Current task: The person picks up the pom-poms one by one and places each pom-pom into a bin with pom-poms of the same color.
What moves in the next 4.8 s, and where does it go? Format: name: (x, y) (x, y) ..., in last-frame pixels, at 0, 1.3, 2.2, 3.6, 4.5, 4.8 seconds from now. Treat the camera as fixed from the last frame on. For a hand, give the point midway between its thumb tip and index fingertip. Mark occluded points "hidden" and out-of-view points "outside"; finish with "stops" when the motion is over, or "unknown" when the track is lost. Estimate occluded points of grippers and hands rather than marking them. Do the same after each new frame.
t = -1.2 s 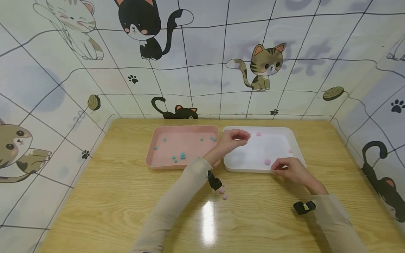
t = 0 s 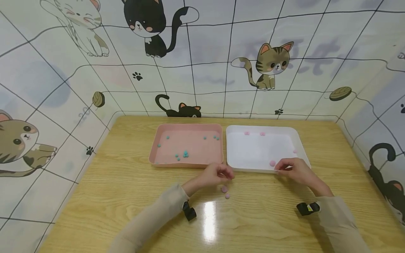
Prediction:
large pink pom-pom: (224, 189) (226, 188) (247, 158) (279, 154) stops
left hand: (234, 180) (231, 189) (253, 158) (265, 140) (239, 171) (234, 178)

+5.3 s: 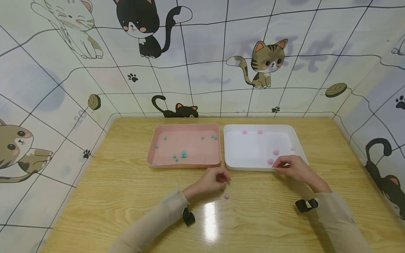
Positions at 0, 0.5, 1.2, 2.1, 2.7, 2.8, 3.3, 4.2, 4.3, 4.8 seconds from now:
tiny pink pom-pom: (226, 183) (226, 182) (226, 182) (235, 159) (249, 142) (251, 141) (258, 136) (262, 156) stops
left hand: (230, 183) (229, 182) (228, 182) (239, 159) (253, 142) (254, 140) (262, 136) (247, 155) (244, 161) (237, 178)

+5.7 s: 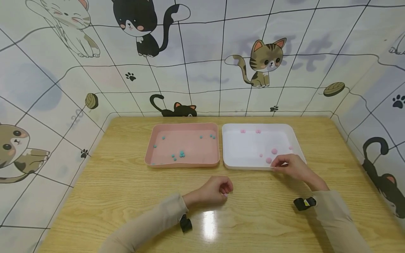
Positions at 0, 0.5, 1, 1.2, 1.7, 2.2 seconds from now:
small pink pom-pom: (226, 195) (228, 191) (236, 170) (241, 161) (256, 146) (258, 159)
left hand: (230, 194) (232, 191) (241, 169) (245, 160) (260, 145) (267, 140)

